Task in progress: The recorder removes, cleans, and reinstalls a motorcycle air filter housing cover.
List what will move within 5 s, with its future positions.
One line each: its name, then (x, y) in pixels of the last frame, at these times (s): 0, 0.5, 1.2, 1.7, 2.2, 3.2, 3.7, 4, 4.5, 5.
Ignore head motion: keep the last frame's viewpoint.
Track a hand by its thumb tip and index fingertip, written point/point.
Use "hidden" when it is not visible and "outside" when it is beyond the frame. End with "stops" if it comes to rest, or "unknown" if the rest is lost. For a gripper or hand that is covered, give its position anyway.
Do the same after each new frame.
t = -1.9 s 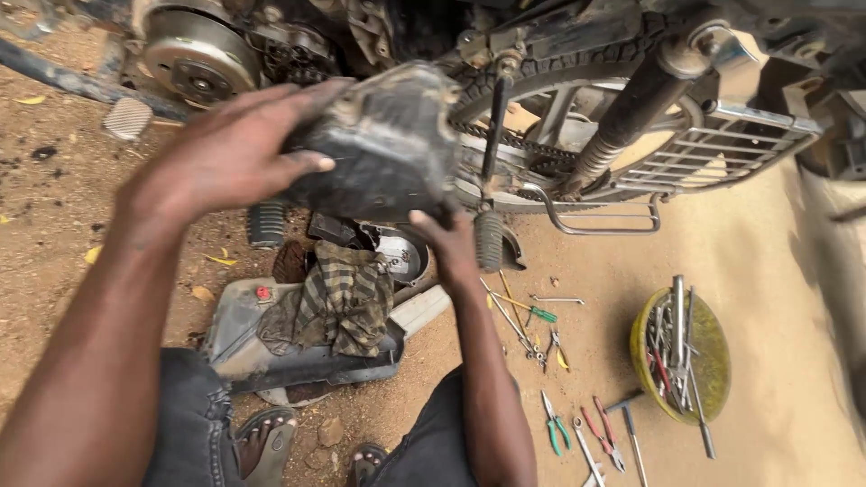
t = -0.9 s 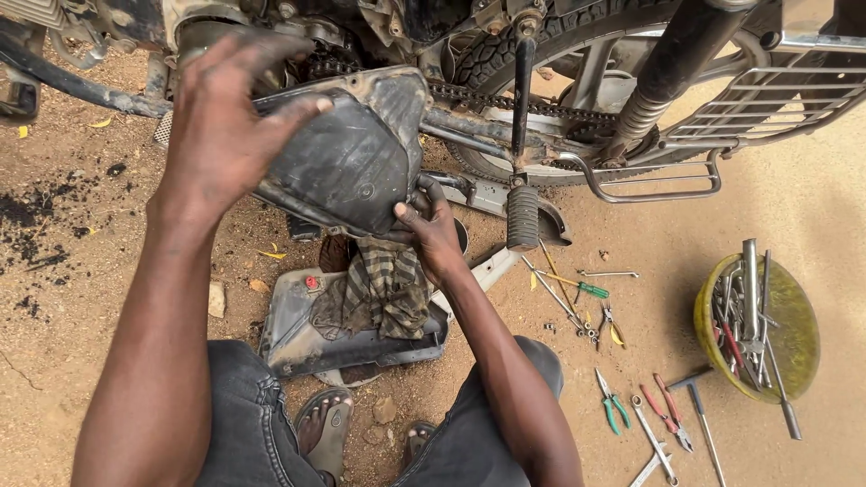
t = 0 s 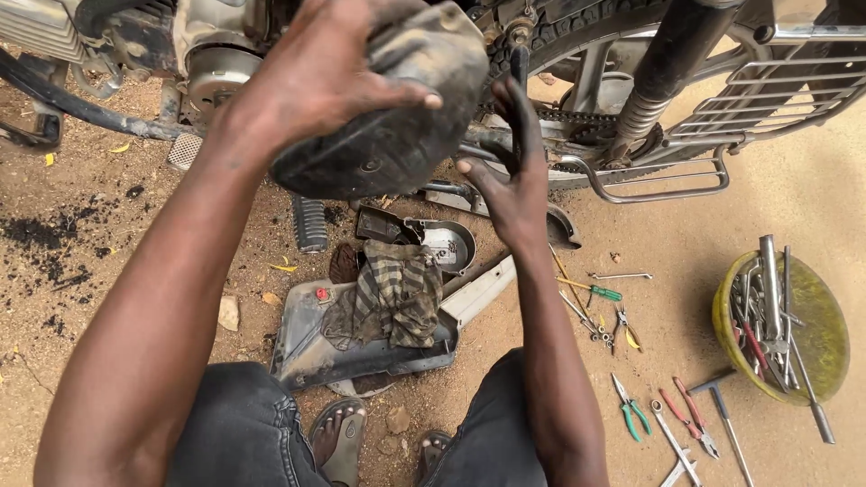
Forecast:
black plastic air filter housing cover: (390, 119) (520, 79) (503, 34) outside (431, 19) (441, 48) (443, 50) (439, 37) (436, 17) (451, 10)
right hand: (458, 159)/(502, 96) (603, 129)/(587, 87) (587, 118)/(578, 68) (505, 26)/(572, 4) (492, 14)/outside (561, 27)/(551, 27) (547, 42)/(555, 40) (527, 40)/(551, 26) (507, 25)/outside (509, 20)/outside

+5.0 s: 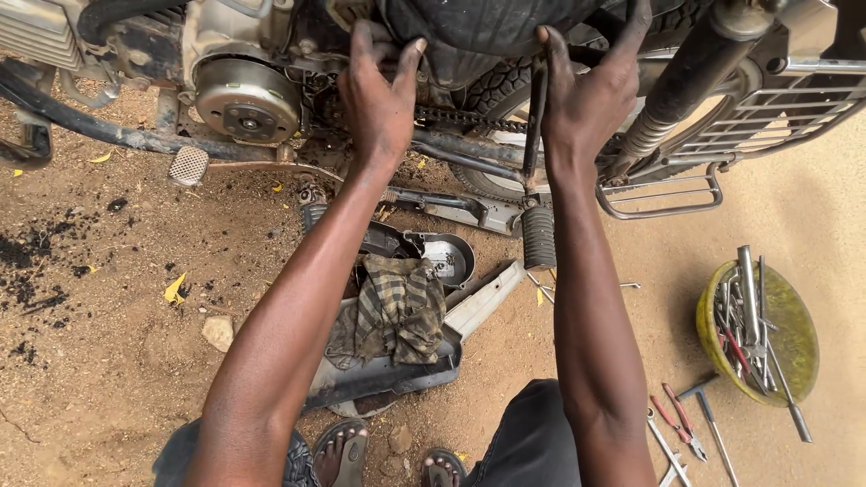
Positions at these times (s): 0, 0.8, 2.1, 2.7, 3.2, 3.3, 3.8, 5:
black plastic air filter housing cover: (484, 24) (497, 11) (495, 9) (478, 27) (482, 24) (485, 25) (510, 167) (445, 54)
left hand: (415, 43)/(392, 40) (420, 43)/(373, 6) (411, 44)/(382, 30) (409, 48)/(366, 14) (410, 46)/outside (405, 53)/(335, 1) (393, 126)/(406, 125) (364, 118)/(330, 77)
right hand: (541, 37)/outside (536, 36)/outside (538, 38)/outside (532, 33)/outside (532, 41)/outside (528, 43)/outside (535, 191)/(621, 177) (511, 115)/(591, 57)

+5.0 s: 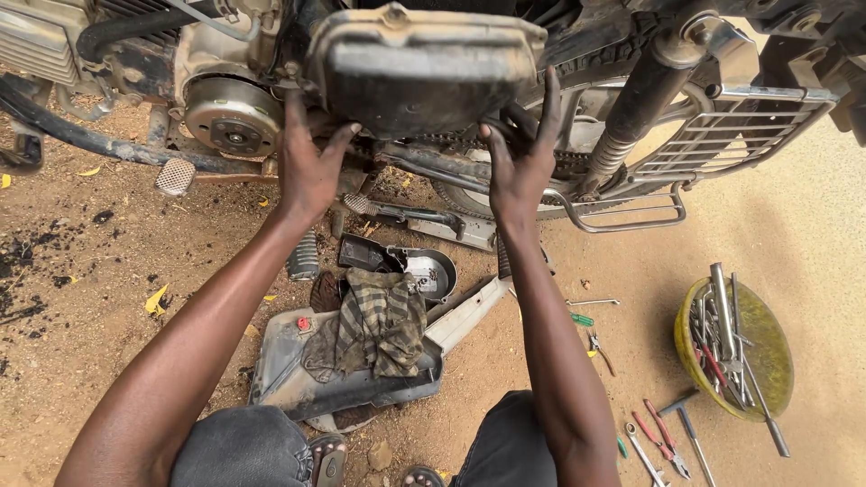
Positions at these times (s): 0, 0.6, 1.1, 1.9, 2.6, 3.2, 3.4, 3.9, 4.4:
black plastic air filter housing cover: (426, 70) (428, 35) (392, 124) (368, 177) (421, 203) (425, 102) (427, 63) (439, 39) (452, 34)
left hand: (353, 127)/(322, 89) (361, 90)/(326, 63) (324, 163)/(303, 127) (294, 176)/(289, 155) (327, 194)/(329, 173) (344, 141)/(331, 105) (350, 117)/(328, 90) (369, 83)/(331, 45) (376, 67)/(333, 30)
right hand: (487, 126)/(555, 75) (481, 103)/(542, 51) (481, 175)/(501, 150) (500, 52)/(511, 35) (495, 53)/(500, 39) (530, 120)/(555, 81) (500, 86)/(550, 39) (506, 72)/(558, 24) (511, 62)/(556, 5)

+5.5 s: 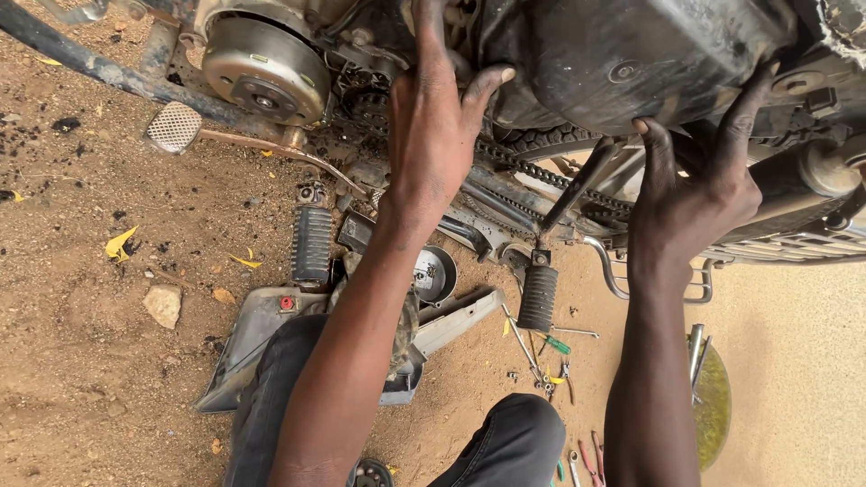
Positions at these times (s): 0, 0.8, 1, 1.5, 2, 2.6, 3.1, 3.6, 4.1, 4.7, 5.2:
black plastic air filter housing cover: (629, 54) (615, 39) (613, 37) (617, 32) (610, 45) (609, 39) (609, 41) (606, 47) (623, 59) (595, 108) (607, 116)
left hand: (496, 70)/outside (494, 73)/outside (489, 72)/(457, 7) (492, 83)/(446, 25) (519, 124)/(490, 78) (516, 119)/(490, 76) (516, 120)/(491, 82) (517, 120)/(490, 78) (514, 105)/(597, 68) (534, 132)/(571, 61) (529, 159)/(561, 81)
right hand: (646, 141)/(759, 99) (589, 141)/(688, 50) (590, 134)/(689, 43) (598, 126)/(693, 40) (610, 119)/(696, 19) (613, 125)/(700, 23) (609, 129)/(701, 40) (585, 137)/(703, 43) (584, 144)/(677, 81) (582, 164)/(652, 127) (590, 170)/(697, 132)

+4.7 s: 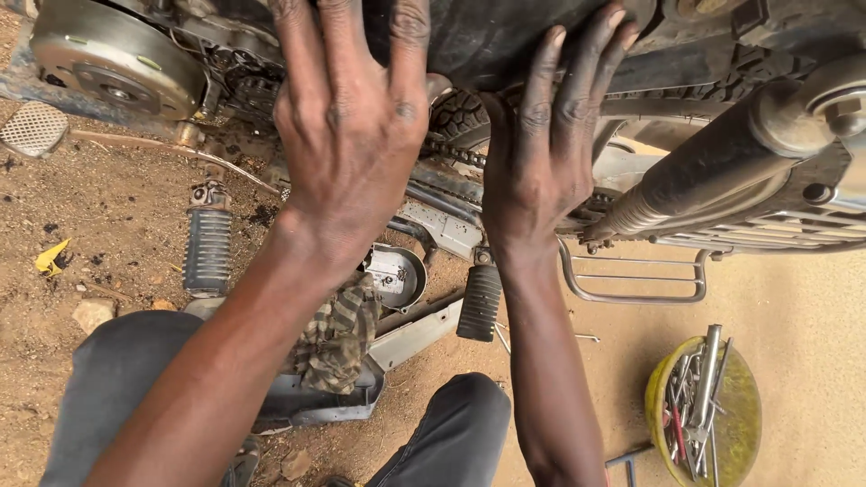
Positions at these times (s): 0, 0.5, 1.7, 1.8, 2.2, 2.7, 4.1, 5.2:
black plastic air filter housing cover: (474, 38) (490, 47) (485, 20) (477, 24) (435, 25) (404, 31) (381, 363) (380, 358)
left hand: (419, 82)/outside (418, 119)/outside (418, 114)/outside (420, 111)/outside (379, 70)/outside (366, 4)/outside (313, 291)/(314, 239) (536, 70)/outside
right hand: (485, 120)/(544, 53) (488, 126)/(604, 52) (480, 103)/(628, 57) (482, 104)/(630, 57) (513, 95)/(663, 45) (536, 103)/(655, 45) (466, 420)/(477, 433) (441, 422)/(461, 419)

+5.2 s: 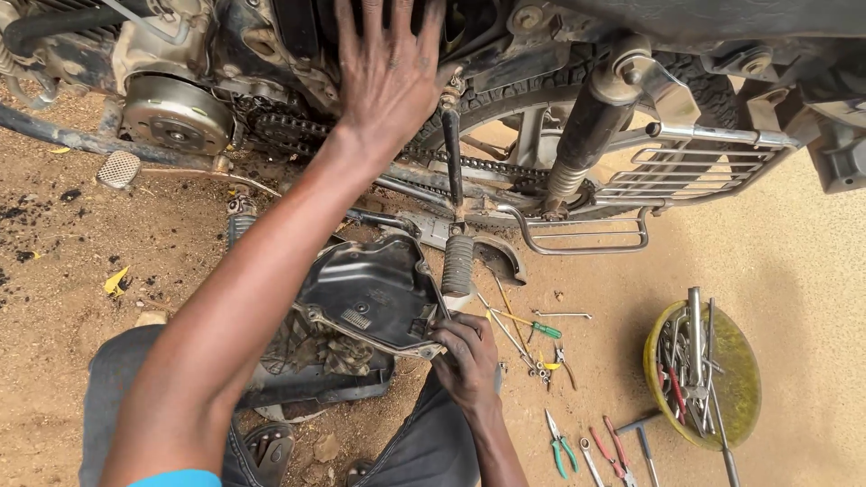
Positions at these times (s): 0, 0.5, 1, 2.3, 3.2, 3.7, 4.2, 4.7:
black plastic air filter housing cover: (372, 294) (379, 297) (370, 301) (264, 263) (280, 251) (273, 252) stops
right hand: (428, 349)/(438, 331) (427, 351)/(441, 332) (418, 353)/(432, 330) (405, 81)/(421, 72) outside/(389, 21) outside outside/(401, 34) (394, 56)/(423, 40)

